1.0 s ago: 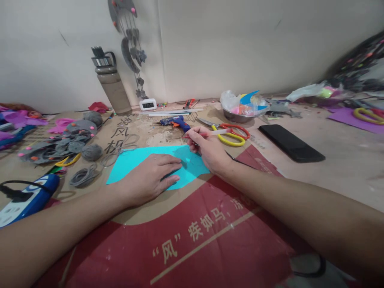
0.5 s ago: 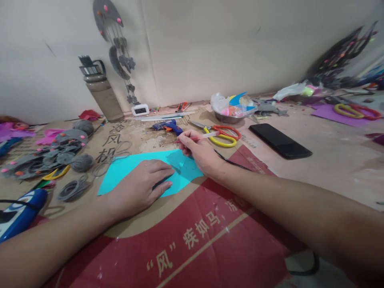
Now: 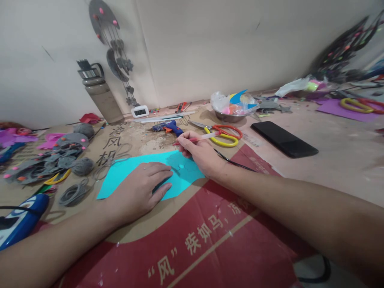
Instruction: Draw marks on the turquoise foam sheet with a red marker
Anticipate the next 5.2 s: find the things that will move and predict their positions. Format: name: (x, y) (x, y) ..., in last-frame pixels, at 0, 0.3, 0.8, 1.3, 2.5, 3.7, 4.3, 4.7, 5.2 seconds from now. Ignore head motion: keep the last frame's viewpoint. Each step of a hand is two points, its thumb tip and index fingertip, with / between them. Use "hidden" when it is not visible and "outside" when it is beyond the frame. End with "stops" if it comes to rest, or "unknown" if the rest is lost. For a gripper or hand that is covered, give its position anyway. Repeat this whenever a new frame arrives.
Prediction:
left hand: (170, 186)/(175, 174) (171, 186)/(176, 174) (171, 185)/(177, 175) (166, 176)/(174, 170) (169, 185)/(176, 174) stops
right hand: (179, 137)/(180, 143) (179, 138)/(180, 143) (181, 136)/(183, 142) (180, 140)/(182, 146) (179, 140)/(180, 147) (181, 137)/(183, 143) (177, 142)/(182, 150) (178, 144)/(183, 151) (178, 149)/(183, 155)

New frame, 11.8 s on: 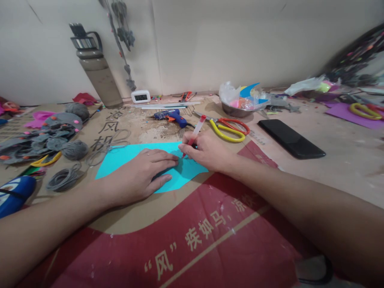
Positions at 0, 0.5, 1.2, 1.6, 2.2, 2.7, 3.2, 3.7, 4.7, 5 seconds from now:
red marker with translucent barrel: (194, 135) (193, 136) (194, 136) (193, 138) (192, 139) (192, 139) (191, 140) (191, 140) stops
left hand: (171, 177)/(178, 166) (170, 177)/(178, 167) (171, 177)/(178, 166) (170, 177)/(177, 167) (170, 178)/(178, 166) (169, 179)/(175, 169) (169, 179)/(174, 170) (168, 179)/(175, 169) (156, 172)/(167, 167) (157, 171)/(167, 168)
right hand: (180, 146)/(186, 153) (179, 147)/(186, 153) (180, 149)/(187, 155) (179, 150)/(185, 157) (178, 152)/(183, 157) (177, 152)/(183, 157) (177, 152)/(182, 158) (176, 153)/(182, 159) (174, 156)/(178, 161) (173, 157)/(178, 161)

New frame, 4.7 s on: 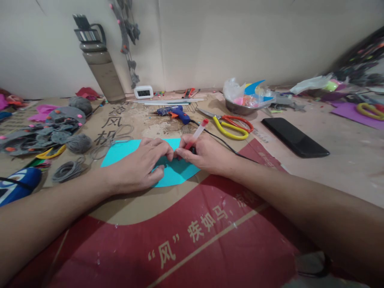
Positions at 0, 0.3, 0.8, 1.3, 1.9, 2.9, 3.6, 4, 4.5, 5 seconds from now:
red marker with translucent barrel: (193, 138) (194, 139) (194, 138) (196, 138) (200, 141) (195, 146) (193, 147) (199, 141) (199, 136) (199, 138)
left hand: (159, 166)/(169, 162) (160, 166)/(169, 163) (160, 166)/(169, 163) (159, 165)/(169, 162) (161, 168)/(180, 163) (160, 169)/(180, 164) (164, 174)/(179, 166) stops
right hand: (177, 151)/(181, 156) (176, 151)/(181, 157) (175, 150)/(180, 155) (177, 148)/(182, 154) (182, 143)/(179, 141) (181, 149)/(181, 142) (181, 150)/(180, 142) (181, 140)/(181, 138) (180, 140)/(184, 145) (180, 142)/(184, 147)

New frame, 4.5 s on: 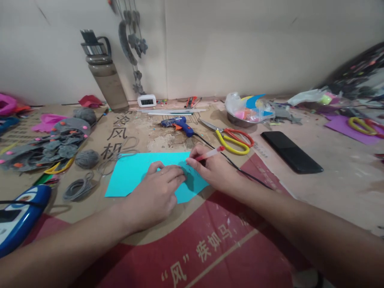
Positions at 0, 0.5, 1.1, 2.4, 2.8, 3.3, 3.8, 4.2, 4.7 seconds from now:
red marker with translucent barrel: (206, 155) (205, 156) (205, 158) (200, 155) (200, 154) (195, 152) stops
right hand: (188, 159)/(191, 163) (188, 160)/(191, 164) (188, 161)/(191, 164) (183, 159)/(188, 162) (182, 159)/(187, 164) stops

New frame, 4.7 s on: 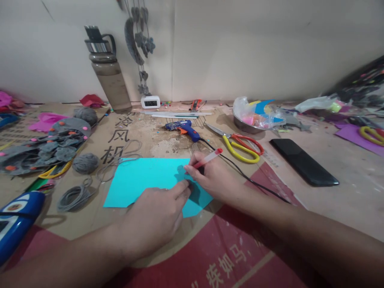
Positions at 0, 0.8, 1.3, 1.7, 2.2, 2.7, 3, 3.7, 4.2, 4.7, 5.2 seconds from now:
red marker with translucent barrel: (205, 161) (205, 163) (206, 163) (212, 172) (207, 174) (208, 175) (207, 176) (213, 167) stops
left hand: (174, 205)/(190, 190) (174, 205)/(189, 190) (174, 205)/(190, 190) (173, 205)/(192, 188) (176, 207)/(192, 194) (218, 229)/(203, 204) (216, 226)/(202, 199) (212, 223)/(200, 205) stops
right hand: (186, 167)/(191, 171) (185, 168)/(191, 174) (185, 168)/(190, 172) (189, 172)/(189, 165) (191, 175)/(190, 168) (192, 179)/(191, 170) (192, 178)/(190, 170) (190, 168)/(194, 171) stops

